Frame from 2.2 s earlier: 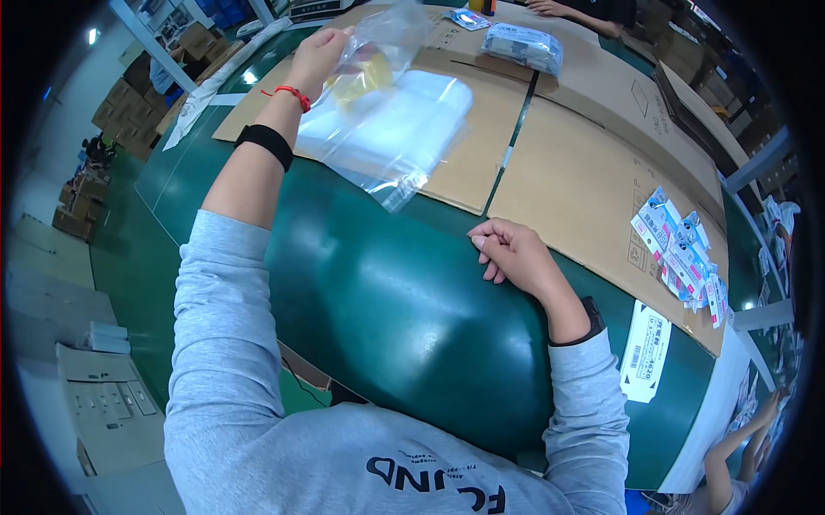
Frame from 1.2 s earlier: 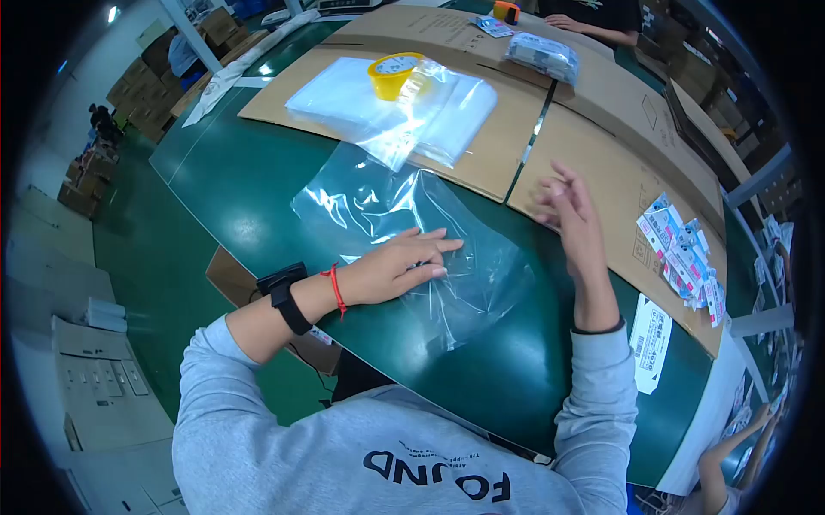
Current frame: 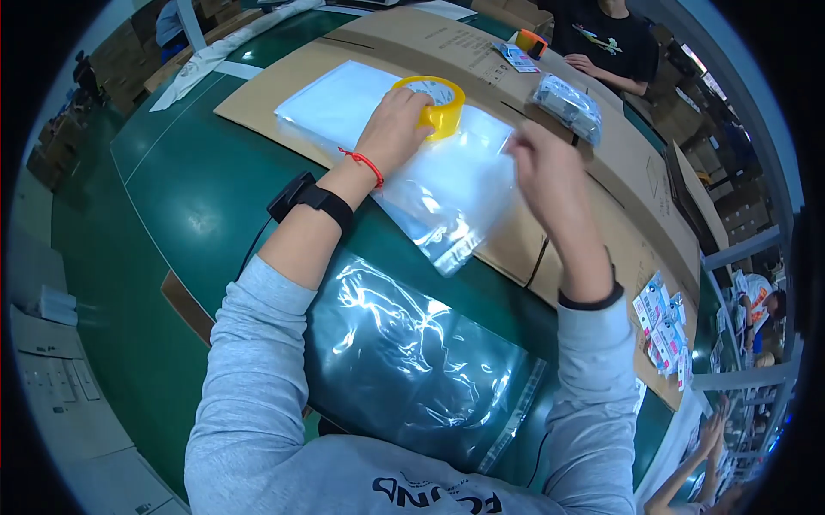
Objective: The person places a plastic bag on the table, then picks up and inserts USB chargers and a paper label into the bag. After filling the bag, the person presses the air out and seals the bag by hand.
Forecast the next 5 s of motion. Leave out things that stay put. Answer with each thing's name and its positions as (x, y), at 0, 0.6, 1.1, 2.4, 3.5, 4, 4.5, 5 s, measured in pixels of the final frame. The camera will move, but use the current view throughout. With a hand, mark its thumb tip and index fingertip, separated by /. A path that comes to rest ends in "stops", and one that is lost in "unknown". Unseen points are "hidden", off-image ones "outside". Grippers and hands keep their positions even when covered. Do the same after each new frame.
clear plastic bag: (454, 193) (419, 138) hidden hidden hidden hidden hidden hidden
stack of USB charger packets: hidden hidden hidden hidden (648, 295) (626, 292) (532, 281) (582, 318)
left hand: (429, 130)/(431, 102) (409, 120)/(415, 96) (427, 295)/(440, 259) outside/(551, 510) (540, 388)/(550, 365) (552, 368)/(557, 333) (533, 295)/(533, 277) (554, 350)/(562, 319)
right hand: (508, 166)/(502, 162) (461, 152)/(477, 128) (583, 285)/(600, 243) (706, 251)/(717, 245) (632, 302)/(636, 260) (627, 322)/(632, 286) (592, 321)/(595, 289) (556, 355)/(579, 319)

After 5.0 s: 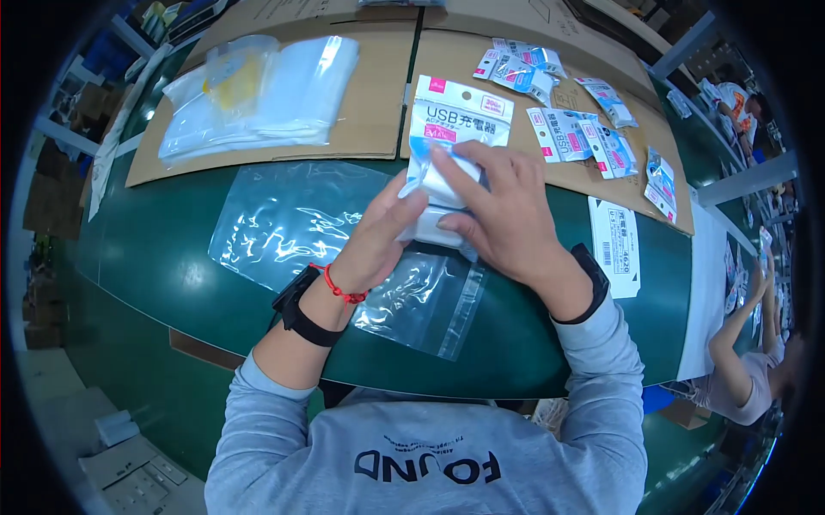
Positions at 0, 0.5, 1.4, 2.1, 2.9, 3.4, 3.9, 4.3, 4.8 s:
clear plastic bag: (333, 251) (333, 251) (333, 251) (333, 251) (333, 251) (369, 278) (366, 295) (351, 288) (337, 300)
stack of USB charger packets: (454, 154) (479, 165) (382, 185) (405, 207) (571, 203) (502, 327) (462, 303) (437, 289) (391, 304)
left hand: (434, 203)/(441, 168) (423, 195)/(426, 163) (356, 173)/(390, 140) (382, 167)/(406, 122) (432, 262)/(421, 255) (434, 284)/(432, 280) (478, 334)/(479, 318) (491, 379)/(484, 376) (491, 397)/(483, 391)
right hand: (454, 209)/(439, 155) (488, 190)/(478, 139) (515, 105)/(500, 79) (441, 270)/(401, 227) (598, 177)/(579, 157) (501, 296)/(501, 270) (471, 287)/(459, 262) (453, 258)/(445, 250) (421, 280)/(423, 260)

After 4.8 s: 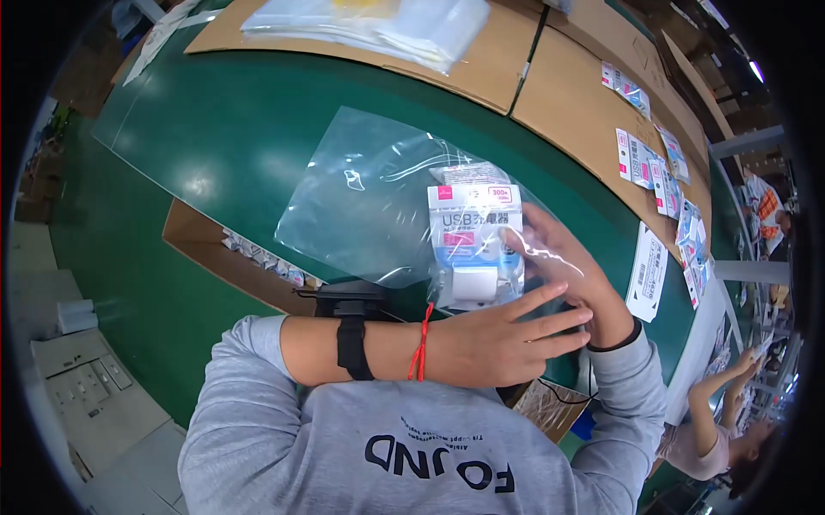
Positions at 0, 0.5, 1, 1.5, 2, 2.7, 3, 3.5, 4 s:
clear plastic bag: (419, 216) (409, 219) (415, 209) (431, 214) (458, 207) (468, 238) stops
stack of USB charger packets: (476, 238) (391, 187) (355, 142) (363, 128) (384, 119) (372, 137) stops
stack of USB charger packets: hidden hidden hidden hidden hidden (668, 190) (510, 133) (505, 161) (577, 203)
left hand: (526, 366)/(520, 358) (531, 369)/(545, 345) (522, 380)/(532, 367) (410, 165)/(419, 116) (411, 163)/(416, 111) (531, 280)/(552, 211) (501, 163)/(493, 128) (497, 144)/(501, 133) (560, 213)/(554, 185)
right hand: (499, 230)/(494, 215) (431, 208)/(457, 172) (376, 156)/(417, 120) (439, 202)/(435, 160) (475, 256)/(459, 223) (653, 189)/(657, 168) (589, 188)/(586, 140) (629, 175)/(632, 147) (623, 219)/(611, 156)

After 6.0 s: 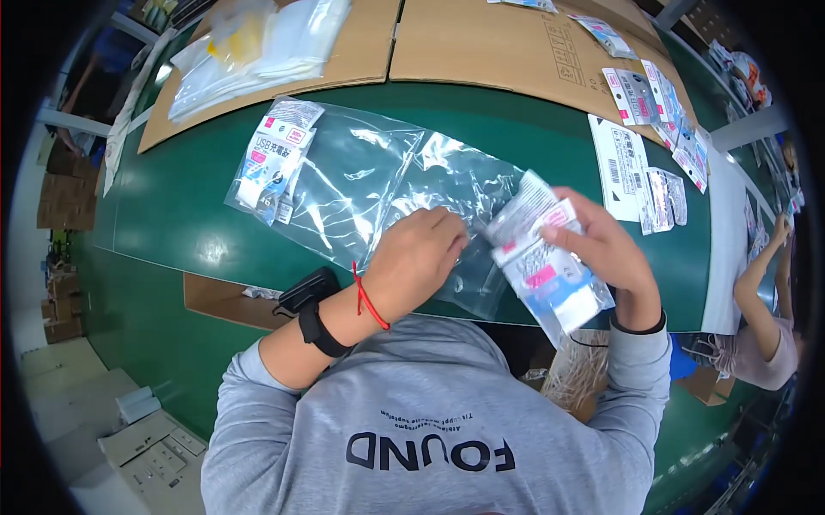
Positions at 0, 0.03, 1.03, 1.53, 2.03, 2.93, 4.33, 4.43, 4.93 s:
clear plastic bag: (384, 200) (384, 200) (362, 187) (357, 184) (363, 191) (375, 193) (361, 203) (364, 203) (374, 197)
stack of USB charger packets: (275, 160) (275, 160) (275, 160) (275, 160) (275, 160) (246, 176) hidden hidden (329, 236)
stack of USB charger packets: (548, 257) (545, 267) (482, 225) (464, 224) (428, 213) (323, 180) (286, 164) (288, 164) (309, 174)
left hand: (457, 238)/(456, 228) (457, 238)/(457, 228) (456, 252)/(454, 246) (455, 266)/(456, 254) (450, 284)/(462, 263) (485, 327)/(494, 298) (241, 140)/(277, 164) (246, 138)/(283, 164) (264, 118)/(306, 139)
right hand: (546, 230)/(536, 201) (544, 236)/(533, 207) (471, 200)/(461, 182) (459, 203)/(446, 179) (433, 187)/(428, 173) (352, 172)/(361, 173) (321, 151)/(319, 164) (323, 153)/(319, 169) (347, 166)/(352, 172)

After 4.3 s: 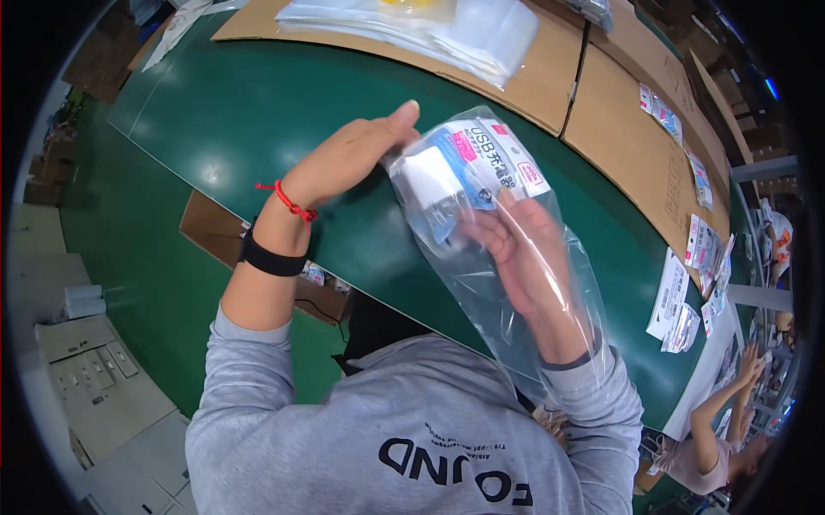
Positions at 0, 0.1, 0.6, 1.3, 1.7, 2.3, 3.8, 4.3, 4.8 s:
clear plastic bag: (496, 245) (499, 246) (506, 242) (501, 236) (483, 218) (505, 249) (525, 265) stops
stack of USB charger packets: hidden hidden (438, 255) (426, 218) (437, 184) (453, 135) (507, 156) stops
stack of USB charger packets: (467, 174) (468, 175) (469, 192) (471, 172) (439, 139) (465, 133) (492, 144) stops
stack of USB charger packets: hidden hidden hidden hidden hidden (714, 256) (566, 144) (602, 220) (600, 194)
left hand: (416, 108)/(417, 151) (422, 109)/(424, 155) (463, 106)/(465, 145) (570, 336)/(608, 287) (562, 366)/(591, 352) (476, 211)/(505, 158) (550, 152)/(554, 135) (603, 227)/(607, 225) (609, 256)/(607, 225)
right hand: (511, 187)/(480, 186) (509, 188)/(479, 192) (511, 208)/(501, 210) (521, 207)/(510, 201) (473, 165)/(460, 168) (571, 313)/(557, 296) (688, 279)/(699, 273) (706, 256)/(690, 241) (696, 236)/(687, 203)

